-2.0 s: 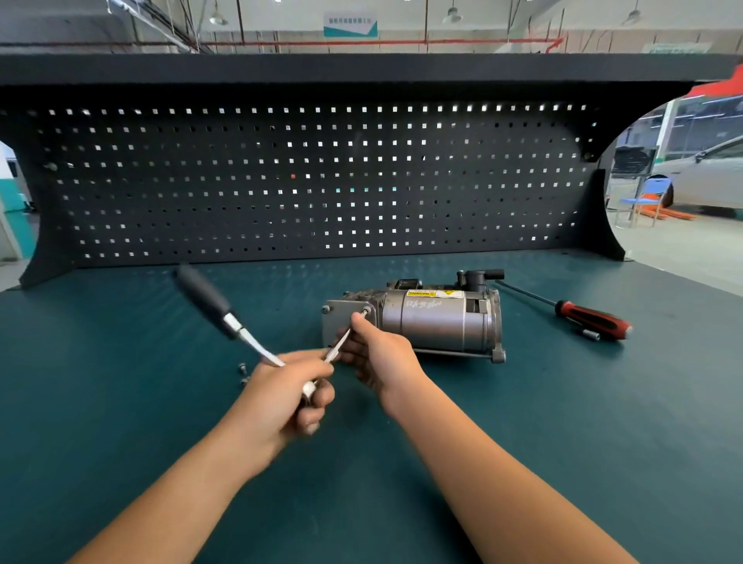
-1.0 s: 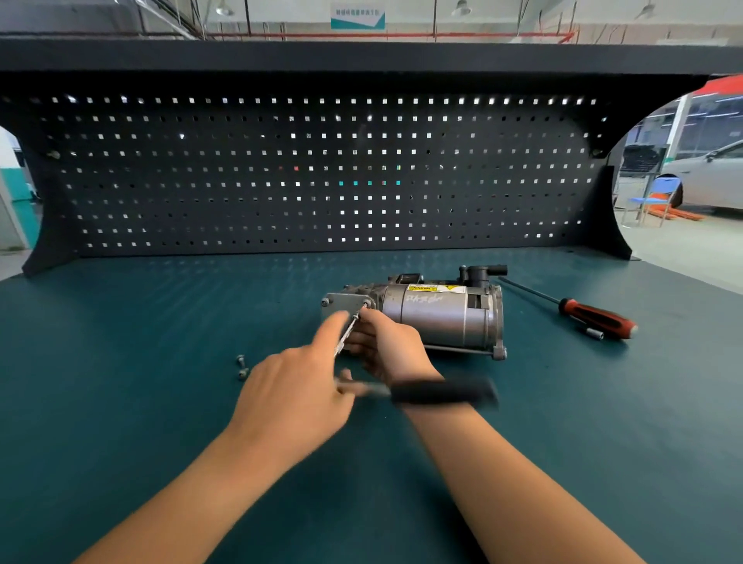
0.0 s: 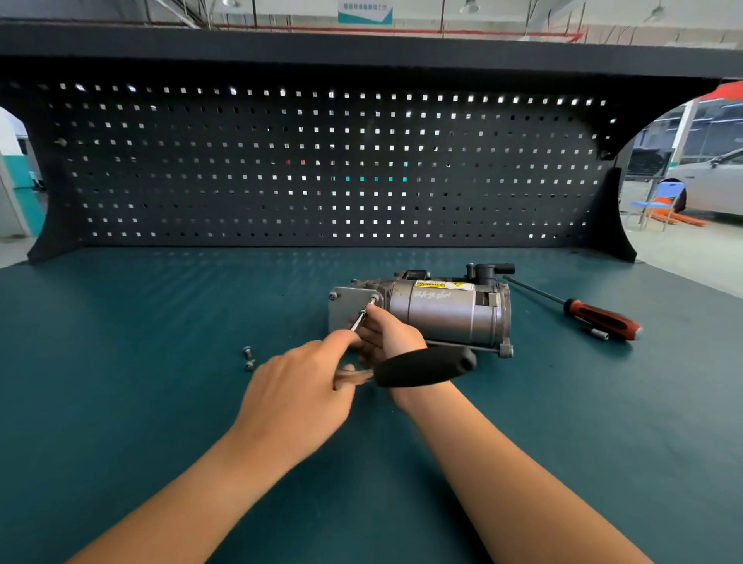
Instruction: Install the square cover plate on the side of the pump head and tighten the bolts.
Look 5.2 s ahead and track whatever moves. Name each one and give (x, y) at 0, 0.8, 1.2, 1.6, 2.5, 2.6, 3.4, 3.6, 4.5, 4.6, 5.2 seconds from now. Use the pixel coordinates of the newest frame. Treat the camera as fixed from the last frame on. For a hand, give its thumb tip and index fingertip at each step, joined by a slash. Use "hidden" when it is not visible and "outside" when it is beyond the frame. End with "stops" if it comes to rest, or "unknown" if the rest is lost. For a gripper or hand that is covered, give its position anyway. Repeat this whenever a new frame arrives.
ratchet wrench with black handle: (369, 376) (333, 351) (256, 367) (333, 351) (247, 316) (278, 310) (249, 322) (333, 344) (250, 326) (300, 323) (254, 321)
left hand: (343, 357)/(360, 320) (317, 347)/(345, 356) (341, 342)/(371, 349) (320, 353)/(358, 330) (331, 332)/(345, 335) (336, 339)/(353, 332) (334, 331)/(345, 339) (331, 353)/(353, 353) (342, 345)/(357, 340) (328, 359)/(361, 345) (333, 323)/(358, 340)
right hand: (360, 307)/(351, 321) (359, 317)/(358, 330) (357, 304)/(345, 324) (357, 315)/(346, 325) (344, 304)/(343, 329) (344, 306)/(343, 329) (355, 302)/(343, 327) (356, 314)/(350, 331) (354, 305)/(345, 320) stops

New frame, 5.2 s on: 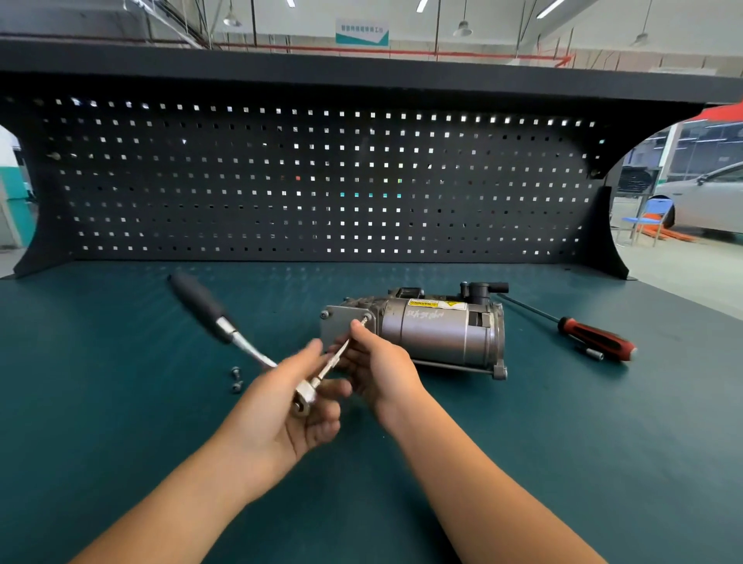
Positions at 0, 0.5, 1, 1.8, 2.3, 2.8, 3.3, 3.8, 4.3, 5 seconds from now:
ratchet wrench with black handle: (243, 342) (351, 454) (232, 366) (265, 340) (321, 385) (243, 373) (348, 439) (236, 365) (330, 385) (238, 361)
left hand: (324, 345)/(350, 362) (325, 384)/(351, 342) (286, 332)/(327, 359) (332, 349)/(346, 350) (328, 381)/(333, 360) (311, 342)/(354, 363) (333, 383)/(335, 331) (314, 351)/(342, 360) (338, 373)/(351, 370) (329, 373)/(341, 339)

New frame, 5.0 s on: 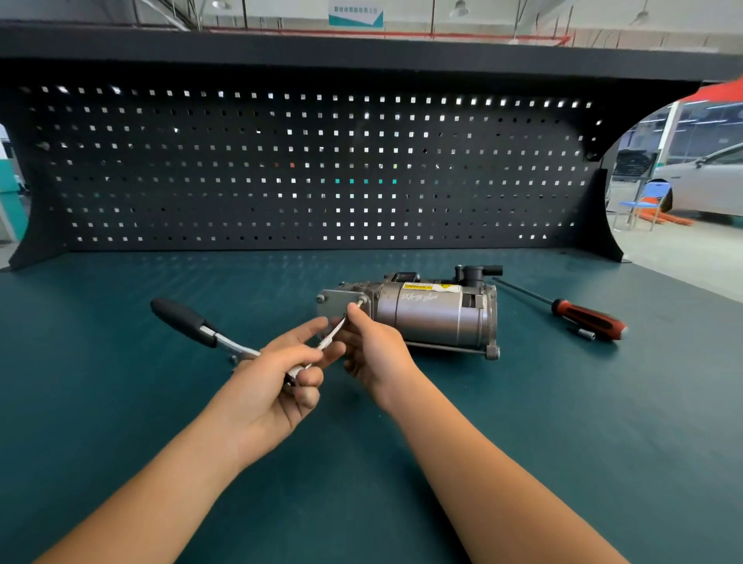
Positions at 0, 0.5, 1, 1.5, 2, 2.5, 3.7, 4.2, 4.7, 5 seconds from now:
ratchet wrench with black handle: (233, 345) (232, 339) (234, 356) (228, 344) (232, 327) (234, 327) (191, 361) (197, 323) (190, 339) (233, 328)
left hand: (324, 356)/(335, 322) (316, 360)/(332, 322) (318, 361)/(337, 335) (308, 324)/(328, 323) (321, 343)/(336, 309) (324, 349)/(344, 318) (282, 354)/(286, 338) (293, 332)/(307, 318) (274, 323)/(299, 316) (293, 355)/(318, 317)
right hand: (343, 307)/(330, 324) (338, 311)/(329, 324) (344, 311)/(341, 327) (340, 304)/(330, 330) (384, 333)/(403, 261) (390, 330)/(394, 269) (409, 286)/(403, 279) (425, 274)/(435, 300) (421, 276)/(424, 294) (421, 276)/(421, 290)

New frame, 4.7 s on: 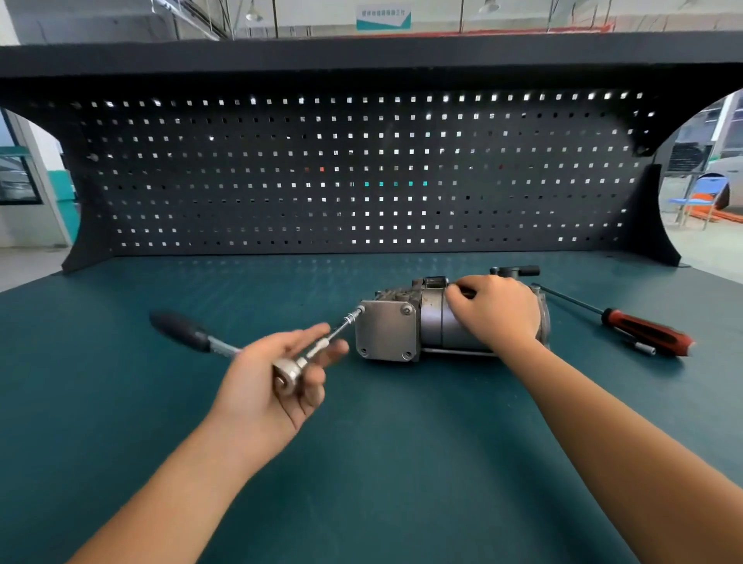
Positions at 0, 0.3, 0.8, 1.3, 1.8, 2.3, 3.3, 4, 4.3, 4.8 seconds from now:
ratchet wrench with black handle: (224, 349) (266, 338) (371, 436) (269, 333) (248, 335) (346, 356) (233, 355) (366, 404) (319, 363) (259, 364)
left hand: (307, 333)/(333, 326) (327, 367)/(352, 327) (330, 386)/(359, 334) (331, 334)/(325, 321) (334, 352)/(345, 338) (357, 354)/(354, 329) (307, 333)/(346, 344) (357, 389)/(351, 323) (359, 353)/(360, 351) (356, 369)/(367, 359)
right hand: (459, 283)/(462, 302) (458, 283)/(458, 298) (459, 284)/(450, 281) (334, 309)/(351, 345) (340, 312)/(333, 346) (341, 317)/(339, 342) (342, 318)/(330, 338) (337, 324)/(335, 350) (343, 324)/(334, 344) (354, 314)/(336, 343)

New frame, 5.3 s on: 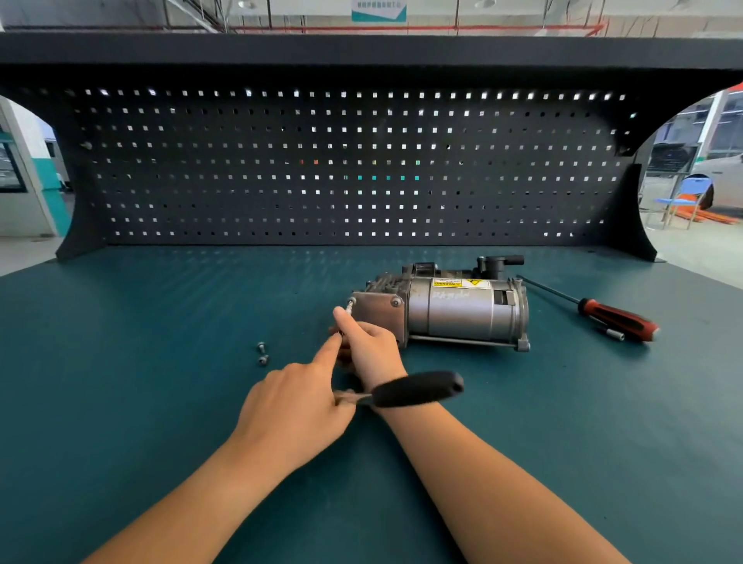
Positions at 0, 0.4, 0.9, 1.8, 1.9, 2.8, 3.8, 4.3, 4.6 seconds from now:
ratchet wrench with black handle: (365, 399) (258, 363) (368, 427) (381, 407) (382, 400) (273, 246) (236, 252) (335, 295) (313, 279)
left hand: (348, 374)/(341, 305) (329, 327)/(362, 340) (343, 398)/(327, 366) (354, 386)/(344, 351) (361, 378)/(344, 333) (303, 261)/(289, 307) (270, 260)/(279, 296) (340, 320)/(335, 324) (338, 299)/(354, 311)
right hand: (331, 311)/(330, 336) (339, 305)/(332, 323) (321, 318)/(319, 349) (345, 308)/(328, 330) (346, 307)/(326, 328) (326, 295)/(315, 313) (328, 289)/(315, 307) (328, 295)/(328, 317) (336, 292)/(333, 311)

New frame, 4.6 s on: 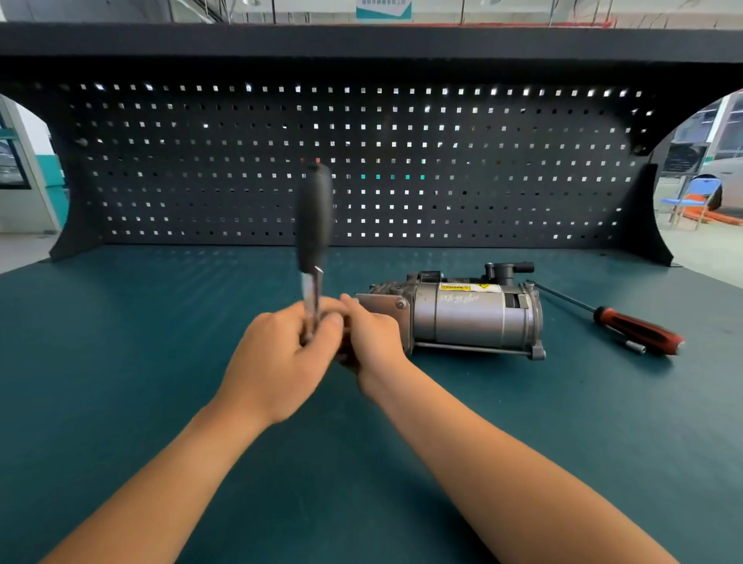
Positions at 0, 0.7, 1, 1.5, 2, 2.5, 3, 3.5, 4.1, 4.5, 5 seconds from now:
ratchet wrench with black handle: (311, 288) (335, 342) (226, 304) (379, 386) (226, 312) (377, 388) (245, 303) (375, 383) (280, 295) (348, 321) (322, 314)
left hand: (338, 314)/(355, 324) (341, 357)/(342, 344) (292, 289)/(324, 301) (344, 372)/(364, 326) (292, 285)/(333, 298) (357, 359)/(357, 317) (331, 318)/(353, 302) (351, 345)/(353, 302) (331, 321)/(313, 294) (357, 317)/(346, 296) (317, 333)/(328, 303)

